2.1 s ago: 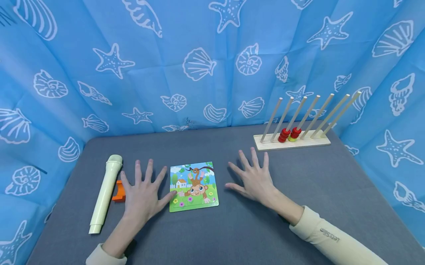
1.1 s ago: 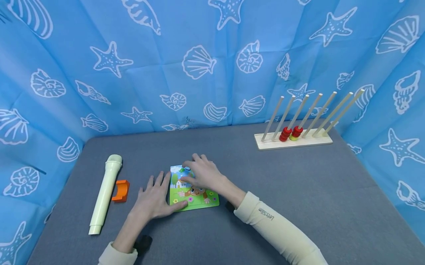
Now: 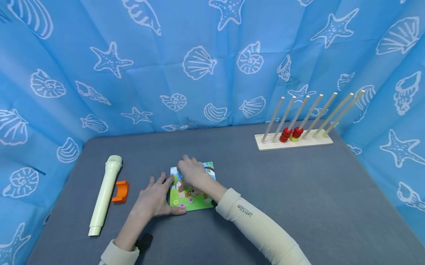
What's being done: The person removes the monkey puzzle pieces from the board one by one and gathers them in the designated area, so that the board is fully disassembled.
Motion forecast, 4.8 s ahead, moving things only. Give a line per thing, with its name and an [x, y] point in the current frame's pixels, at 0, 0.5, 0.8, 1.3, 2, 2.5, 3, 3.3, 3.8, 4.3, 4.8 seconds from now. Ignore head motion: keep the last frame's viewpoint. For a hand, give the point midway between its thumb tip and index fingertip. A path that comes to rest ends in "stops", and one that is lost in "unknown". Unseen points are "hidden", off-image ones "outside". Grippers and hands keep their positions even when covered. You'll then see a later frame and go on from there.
corner puzzle piece with tree and sky: [179, 175] [179, 175] [179, 176] [179, 176] [179, 174] [179, 174] [179, 174] [179, 174] [179, 174] [192, 164] [213, 161]
right hand: [182, 182] [182, 181] [182, 180] [182, 179] [181, 180] [181, 176] [181, 174] [182, 174] [183, 173] [195, 165] [217, 162]

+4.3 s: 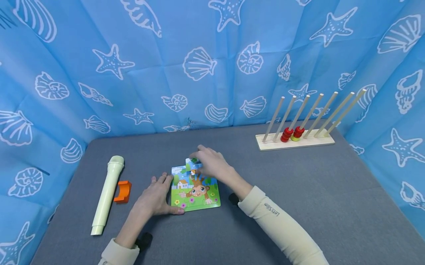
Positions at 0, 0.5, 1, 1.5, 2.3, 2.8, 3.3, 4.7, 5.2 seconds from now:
corner puzzle piece with tree and sky: [193, 164] [214, 161] [225, 162] [226, 163] [225, 163] hidden hidden [226, 164] [226, 164]
right hand: [196, 165] [218, 162] [230, 163] [230, 164] [226, 163] [214, 167] [202, 171] [191, 179] [190, 176]

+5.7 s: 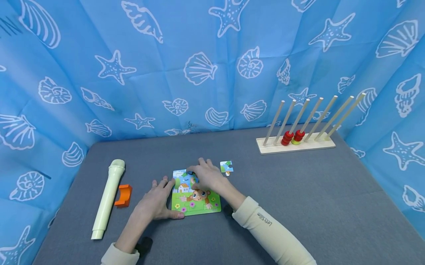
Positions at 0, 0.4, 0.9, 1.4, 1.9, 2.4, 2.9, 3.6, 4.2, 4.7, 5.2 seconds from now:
edge puzzle piece with monkey tail: [193, 177] [192, 177] [192, 177] [192, 177] [199, 175] [215, 170] [235, 166] [242, 166] stops
right hand: [192, 179] [193, 179] [197, 177] [196, 177] [200, 174] [216, 169] [239, 166] [243, 166] [243, 166] [238, 164] [222, 169]

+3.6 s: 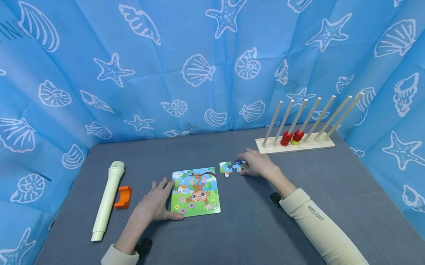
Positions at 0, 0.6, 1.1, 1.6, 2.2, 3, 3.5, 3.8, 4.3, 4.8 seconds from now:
right hand: [242, 167] [242, 166] [237, 165] [221, 170] [206, 181] [206, 185] [206, 186] [206, 186] [205, 180] [205, 181]

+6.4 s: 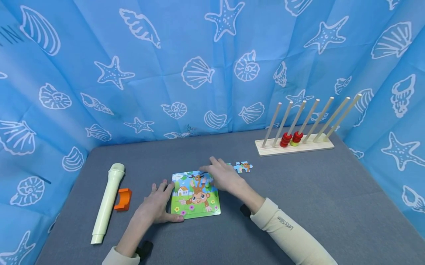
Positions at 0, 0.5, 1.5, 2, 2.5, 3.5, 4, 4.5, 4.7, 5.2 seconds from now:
corner puzzle piece with branch: [208, 179] [216, 175] [253, 167] [261, 166] stops
right hand: [209, 177] [218, 175] [256, 166] [263, 164] [260, 166] [256, 162] [243, 162] [223, 169] [213, 172] [190, 186]

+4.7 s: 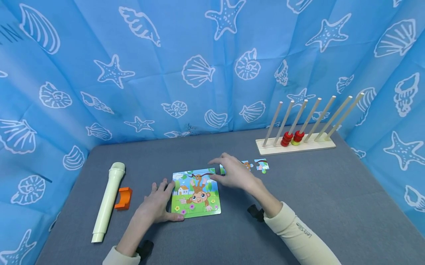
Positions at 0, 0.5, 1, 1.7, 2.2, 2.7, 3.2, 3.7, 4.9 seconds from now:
edge puzzle piece with house and fence: [182, 193] [182, 193] [182, 193] [181, 192] [180, 192] [181, 192] [181, 192] [182, 191] [216, 186]
right hand: [213, 172] [190, 185] [184, 196] [184, 197] [183, 197] [184, 196] [185, 196] [184, 196] [218, 189]

